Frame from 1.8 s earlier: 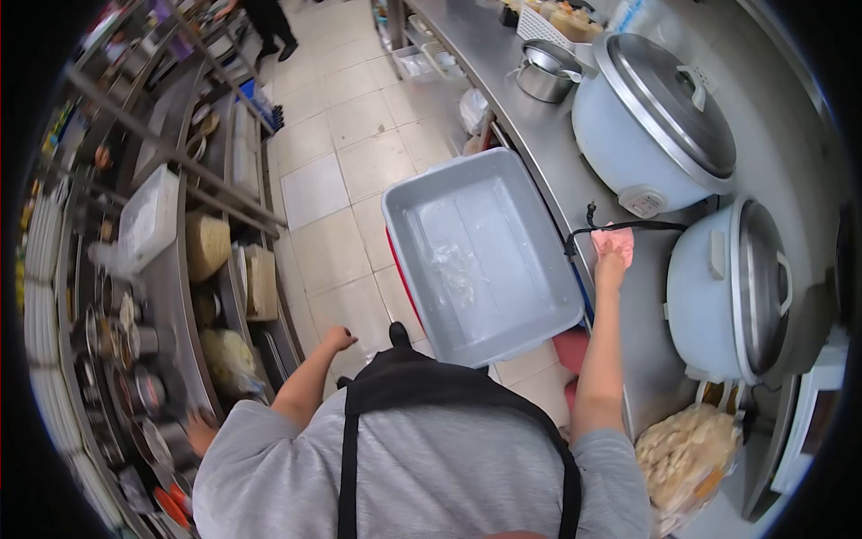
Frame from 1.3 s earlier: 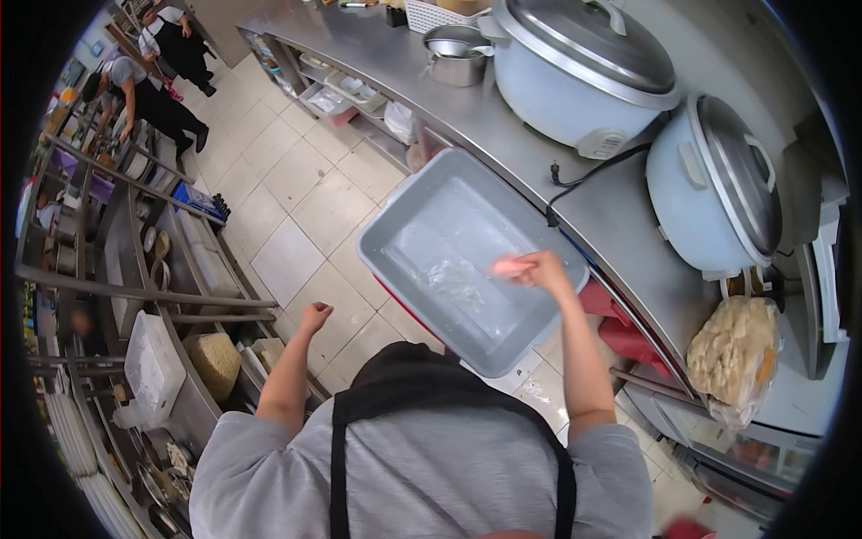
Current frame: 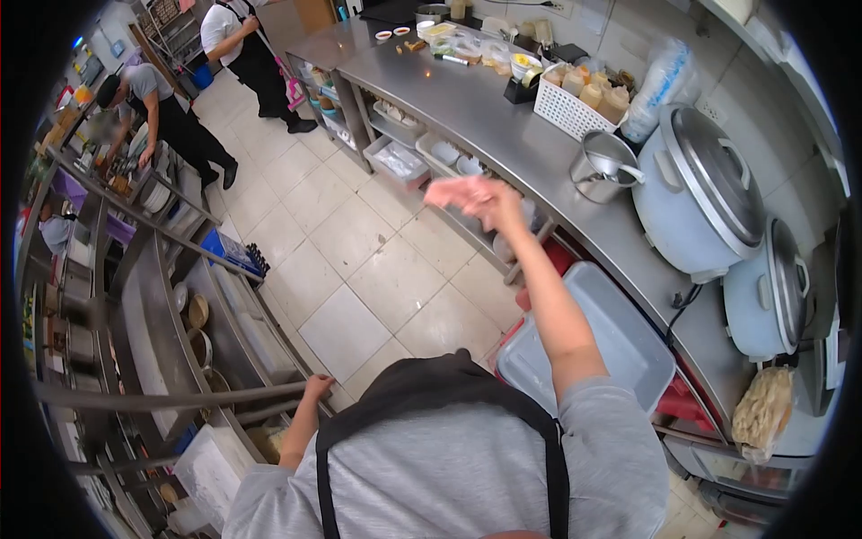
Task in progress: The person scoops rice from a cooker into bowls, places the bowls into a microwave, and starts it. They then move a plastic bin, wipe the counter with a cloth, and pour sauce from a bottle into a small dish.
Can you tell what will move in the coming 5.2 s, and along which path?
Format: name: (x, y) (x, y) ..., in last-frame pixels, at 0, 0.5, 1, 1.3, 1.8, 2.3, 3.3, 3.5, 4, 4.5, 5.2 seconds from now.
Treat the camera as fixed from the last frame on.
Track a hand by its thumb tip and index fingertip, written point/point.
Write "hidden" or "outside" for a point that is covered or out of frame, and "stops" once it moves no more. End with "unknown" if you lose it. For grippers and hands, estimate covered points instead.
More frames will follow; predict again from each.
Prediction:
pink cleaning cloth: (461, 195) (524, 139) (380, 149) (443, 69) (413, 73) (499, 125) (461, 45) (480, 75) (461, 85) stops
left hand: (335, 375)/(330, 378) (333, 298)/(328, 302) (342, 229)/(337, 234) (318, 243)/(312, 250) (308, 158)/(306, 163) (316, 161)/(314, 164) (386, 46)/(389, 47) (383, 46)/(386, 46) (391, 43)/(393, 46) (392, 47)/(395, 50) (424, 28)/(417, 32)
right hand: (486, 196)/(480, 190) (500, 128)/(518, 118) (385, 127)/(383, 122) (436, 75)/(436, 65) (382, 68)/(398, 58) (498, 114)/(502, 100) (458, 28)/(457, 37) (472, 63)/(478, 64) outside outside (483, 68)/(483, 66)

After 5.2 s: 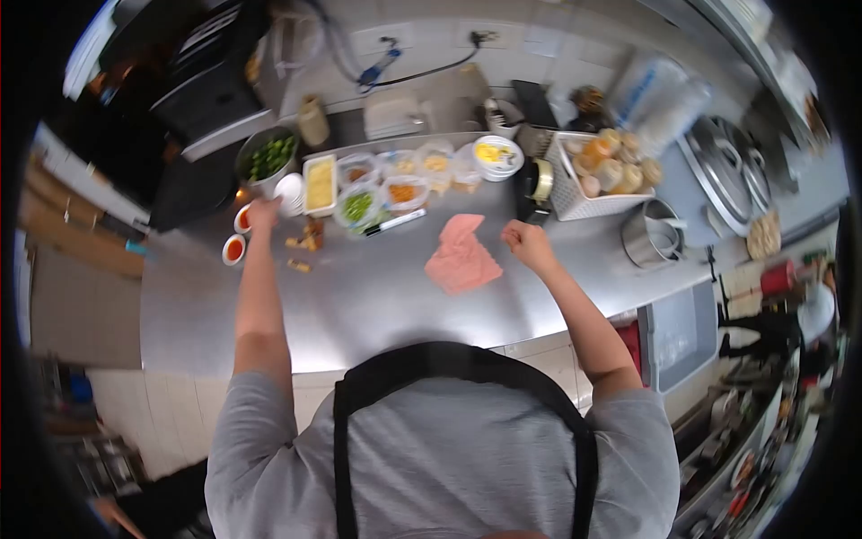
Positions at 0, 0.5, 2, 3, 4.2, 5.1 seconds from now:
small white sauce dish: hidden (274, 193) (409, 226) (444, 235) (234, 283) (234, 283)
squeeze bottle of brown sauce: (649, 174) (649, 174) (557, 181) (538, 212) (665, 157) (651, 171)
left hand: (280, 194)/(273, 205) (261, 193)/(258, 192) (384, 224)/(391, 220) (422, 228)/(429, 223) (224, 294)/(224, 295) (297, 205)/(299, 204)
right hand: (512, 237)/(506, 231) (663, 164)/(672, 156) (566, 197)/(581, 142) (533, 212)/(495, 192) (655, 141)/(687, 147) (533, 11)/(532, 6)

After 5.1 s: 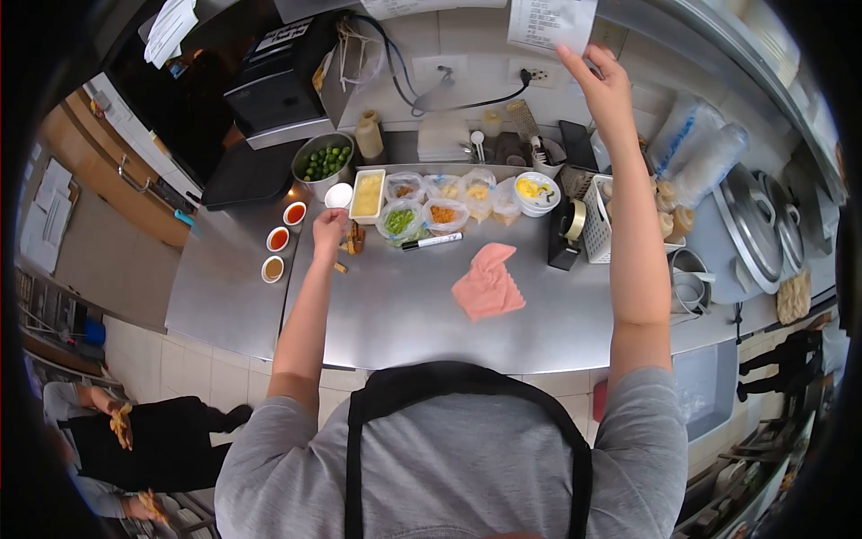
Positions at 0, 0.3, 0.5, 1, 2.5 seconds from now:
left hand: (344, 208)/(346, 208) (335, 258)/(336, 251) (341, 297)/(343, 295) (350, 317)/(352, 311) (403, 323)/(392, 277)
right hand: (561, 53)/(563, 48) (543, 146)/(542, 145) (492, 233)/(495, 242) (458, 283)/(447, 266) (634, 156)/(636, 156)

